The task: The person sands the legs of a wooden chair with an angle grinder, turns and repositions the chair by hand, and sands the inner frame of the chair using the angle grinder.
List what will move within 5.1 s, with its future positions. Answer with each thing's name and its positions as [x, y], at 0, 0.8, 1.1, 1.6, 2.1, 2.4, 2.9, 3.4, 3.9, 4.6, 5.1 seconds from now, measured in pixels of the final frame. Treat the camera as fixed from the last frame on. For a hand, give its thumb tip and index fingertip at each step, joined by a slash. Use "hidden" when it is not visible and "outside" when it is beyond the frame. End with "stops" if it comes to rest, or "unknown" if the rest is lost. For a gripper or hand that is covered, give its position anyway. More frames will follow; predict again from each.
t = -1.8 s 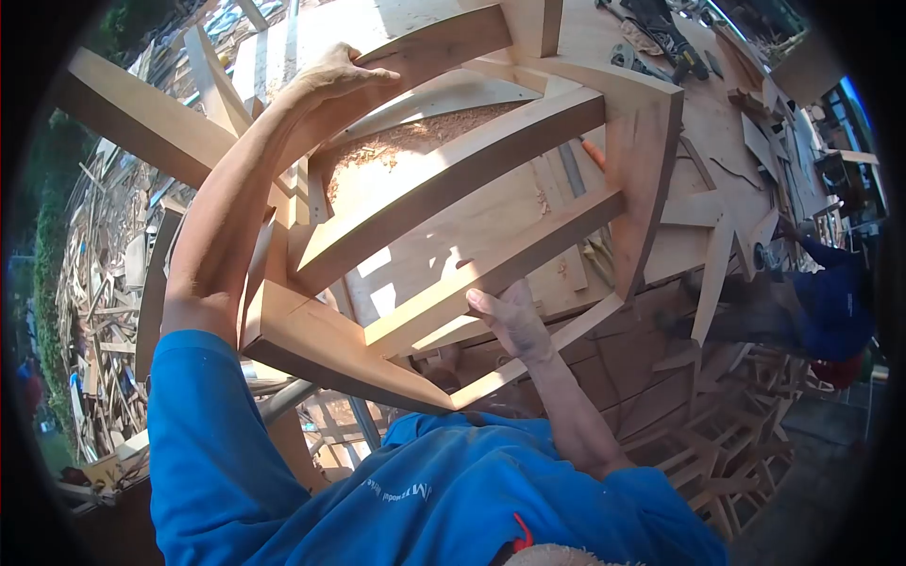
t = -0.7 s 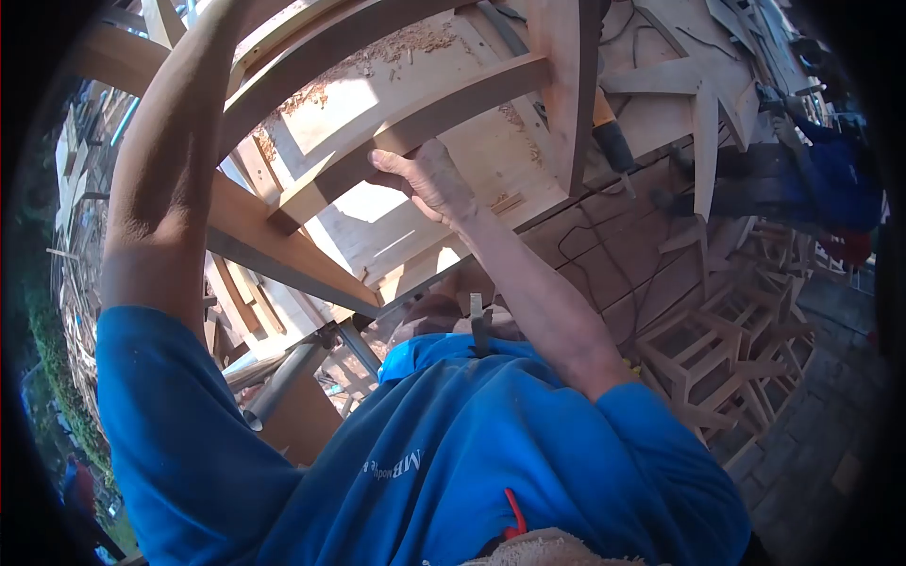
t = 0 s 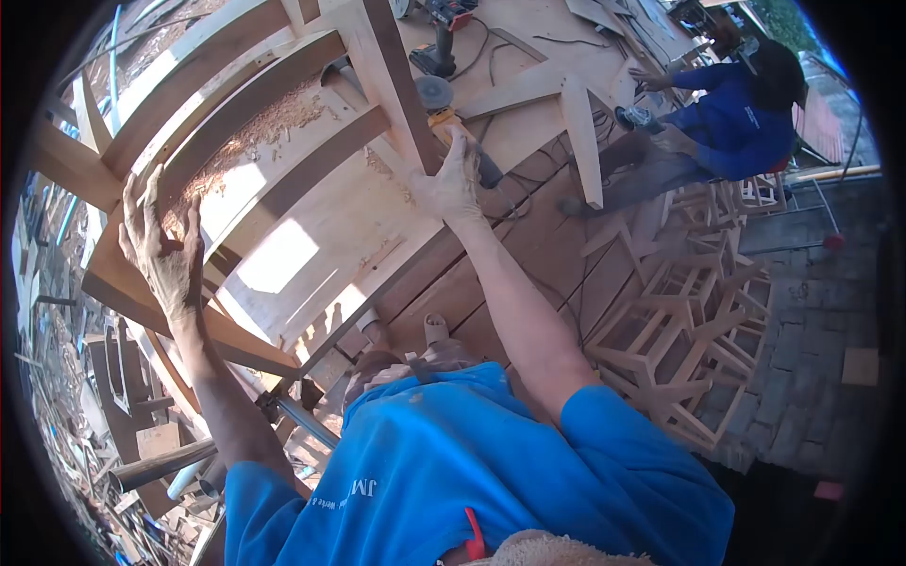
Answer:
wooden chair frame: [262, 127] [237, 165] [230, 151] [238, 158] [221, 128] [225, 141] [244, 155] [221, 130] [197, 117] stops
yellow angle grinder: [452, 127] [452, 127] [452, 127] [452, 127] [452, 127] [452, 127] [452, 127] [435, 127] [451, 128] [428, 314] [302, 324]
left hand: [190, 203]/[158, 173] [193, 297]/[178, 295] [184, 276]/[173, 276] [184, 276]/[175, 275] [185, 284]/[177, 281] [184, 284]/[177, 280] [182, 285]/[174, 285] [191, 298]/[168, 306] [391, 322]/[381, 318] [451, 270]/[436, 236] [311, 288]/[324, 253]
right hand: [406, 166]/[440, 134] [400, 162]/[411, 148] [388, 136]/[401, 123] [379, 140]/[391, 125] [396, 165]/[409, 143] [402, 169]/[408, 147] [401, 175]/[402, 147] [446, 152]/[461, 126] [453, 159]/[461, 141] [476, 296]/[440, 283] [364, 321]/[345, 282]

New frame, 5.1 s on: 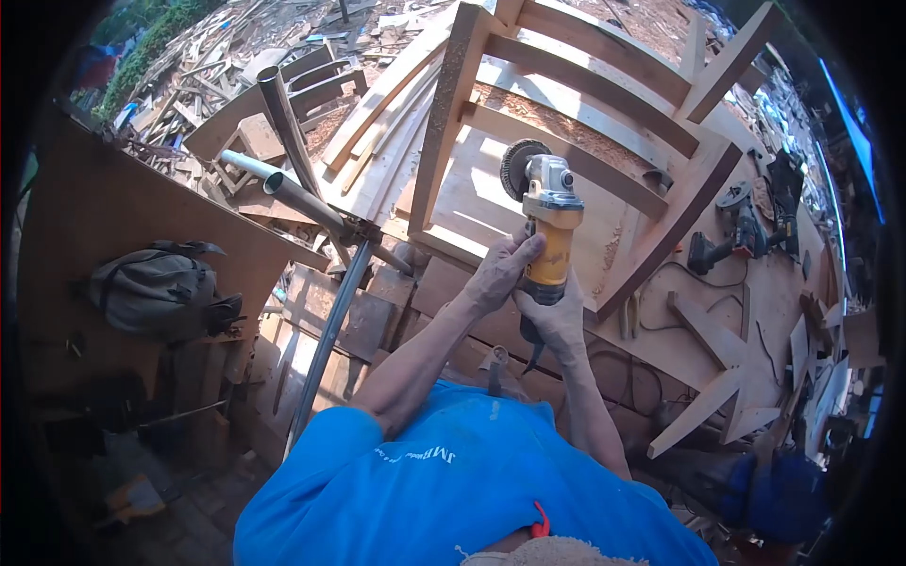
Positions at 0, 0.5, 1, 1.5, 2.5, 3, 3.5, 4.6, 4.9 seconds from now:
yellow angle grinder: [549, 233] [515, 202] [501, 181] [490, 173] [480, 176] [484, 156] [508, 186] [632, 239] [617, 255]
left hand: [538, 236]/[557, 238] [491, 187]/[532, 215] [521, 211]/[526, 202] [512, 197]/[515, 194] [502, 199]/[509, 197] [506, 183]/[512, 178] [530, 214]/[532, 205] [638, 275]/[629, 257] [624, 285]/[615, 269]
right hand: [516, 292]/[539, 265] [475, 253]/[501, 232] [480, 236]/[507, 202] [472, 224]/[503, 192] [465, 228]/[496, 197] [465, 208]/[502, 176] [492, 232]/[519, 200] [581, 269]/[609, 255] [569, 280]/[595, 265]

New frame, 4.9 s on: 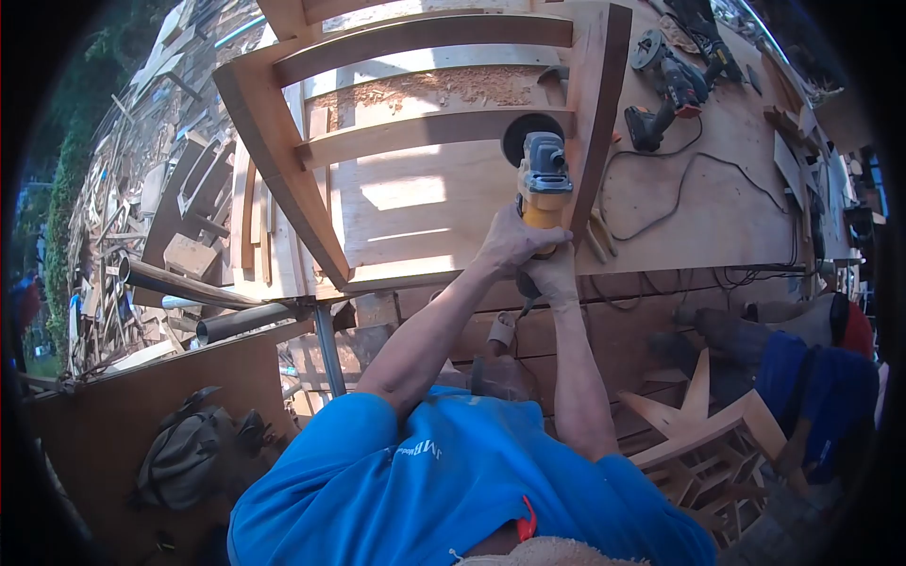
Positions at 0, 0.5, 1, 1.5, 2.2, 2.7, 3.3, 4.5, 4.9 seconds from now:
yellow angle grinder: [544, 201] [486, 204] [367, 196] [432, 188] [554, 174] [547, 206] [421, 207] [430, 207] [509, 199]
left hand: [567, 234]/[551, 215] [512, 234]/[504, 215] [399, 217]/[400, 196] [468, 217]/[462, 195] [579, 209]/[562, 194] [568, 242]/[549, 220] [442, 235]/[439, 213] [458, 233]/[452, 209] [539, 232]/[529, 210]
right hand: [507, 254]/[529, 220] [466, 261]/[482, 225] [373, 252]/[387, 197] [426, 252]/[445, 201] [517, 232]/[537, 199] [510, 256]/[527, 225] [425, 262]/[434, 225] [430, 263]/[438, 224] [486, 255]/[507, 215]

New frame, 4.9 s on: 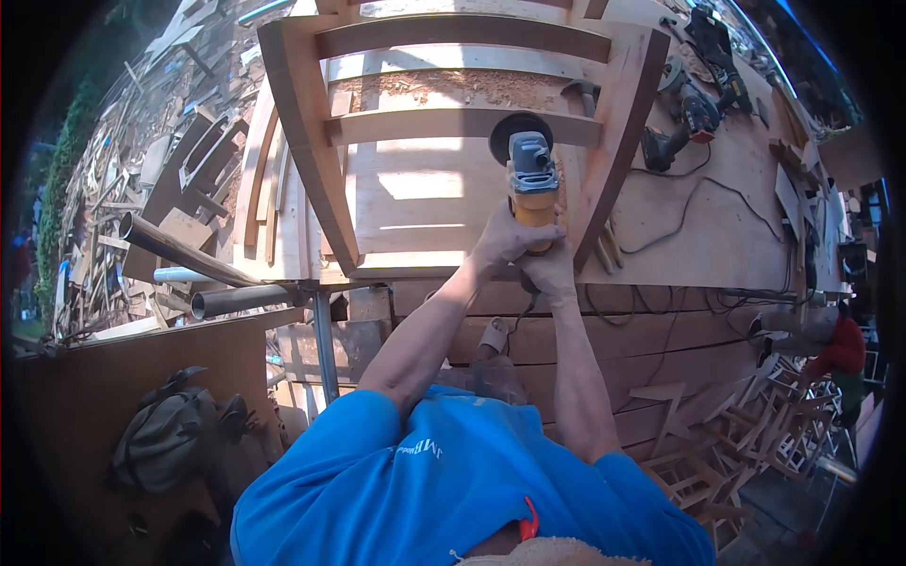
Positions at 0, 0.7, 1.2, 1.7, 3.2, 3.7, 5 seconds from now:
yellow angle grinder: [534, 200] [519, 193] [383, 179] [512, 181] [442, 191] [571, 182] [427, 195]
left hand: [561, 233]/[551, 213] [548, 226]/[537, 202] [419, 197]/[425, 183] [544, 216]/[531, 198] [478, 220]/[471, 198] [596, 222]/[579, 206] [461, 221]/[454, 198]
right hand: [505, 252]/[528, 216] [494, 245]/[514, 213] [394, 230]/[406, 178] [484, 240]/[513, 195] [436, 243]/[457, 195] [533, 234]/[553, 207] [422, 248]/[442, 195]

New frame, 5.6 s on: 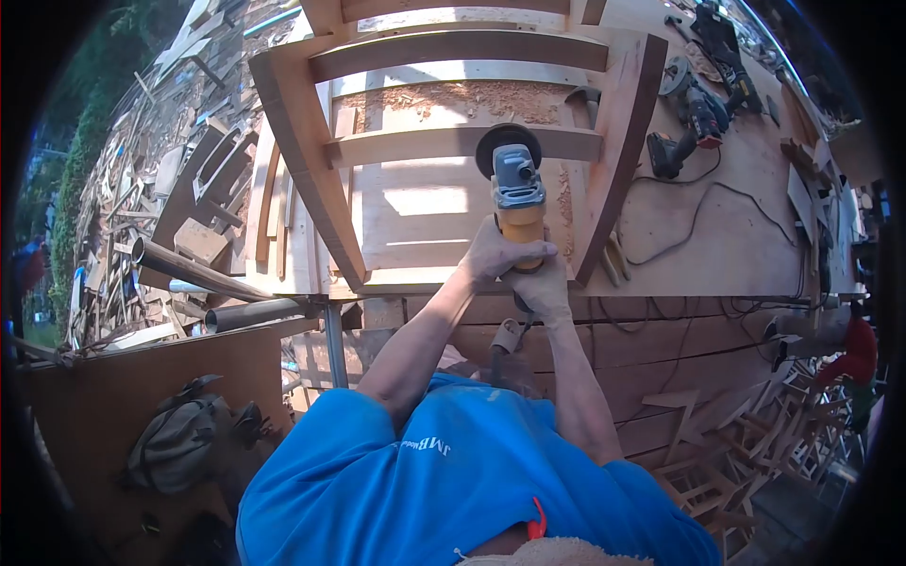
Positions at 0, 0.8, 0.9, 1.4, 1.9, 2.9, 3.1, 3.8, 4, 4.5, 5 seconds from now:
yellow angle grinder: [520, 215] [508, 223] [475, 223] [420, 225] [509, 225] [545, 216] [460, 123] [381, 114] [412, 115] [537, 121] [435, 106]
left hand: [551, 250]/[541, 230] [533, 260]/[522, 237] [500, 257]/[494, 233] [451, 254]/[447, 228] [535, 263]/[526, 239] [567, 258]/[556, 236] [493, 165]/[492, 153] [411, 127]/[430, 115] [445, 128]/[461, 121] [573, 160]/[570, 142] [467, 138]/[469, 118]
right hand: [495, 268]/[522, 224] [479, 275]/[500, 240] [460, 278]/[476, 237] [419, 276]/[436, 221] [482, 275]/[513, 230] [501, 275]/[524, 239] [438, 208]/[469, 160] [387, 172]/[407, 121] [423, 177]/[440, 122] [522, 181]/[544, 143] [435, 176]/[455, 135]

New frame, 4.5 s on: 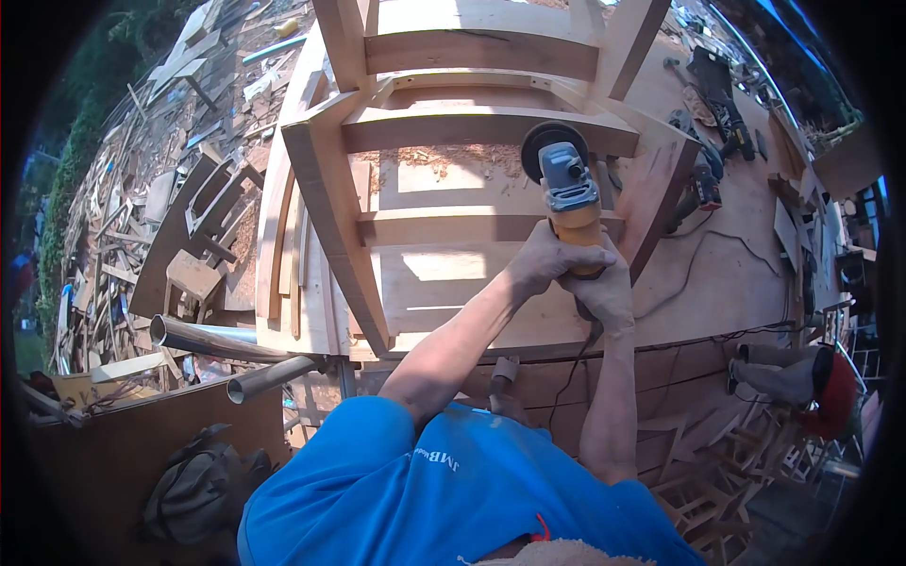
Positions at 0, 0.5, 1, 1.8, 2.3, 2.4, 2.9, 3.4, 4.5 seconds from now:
yellow angle grinder: [573, 215] [481, 198] [410, 201] [539, 213] [510, 216] [550, 224] [527, 209] [608, 203] [588, 213]
left hand: [609, 262]/[602, 236] [521, 245]/[514, 213] [452, 233]/[458, 207] [570, 257]/[565, 233] [550, 256]/[545, 229] [574, 263]/[569, 237] [559, 252]/[535, 236] [626, 250]/[597, 229] [607, 264]/[580, 241]
right hand: [556, 272]/[576, 233] [478, 268]/[496, 225] [432, 262]/[442, 207] [522, 271]/[543, 231] [508, 271]/[529, 225] [526, 278]/[549, 233] [493, 274]/[517, 236] [554, 253]/[568, 231] [535, 266]/[551, 246]

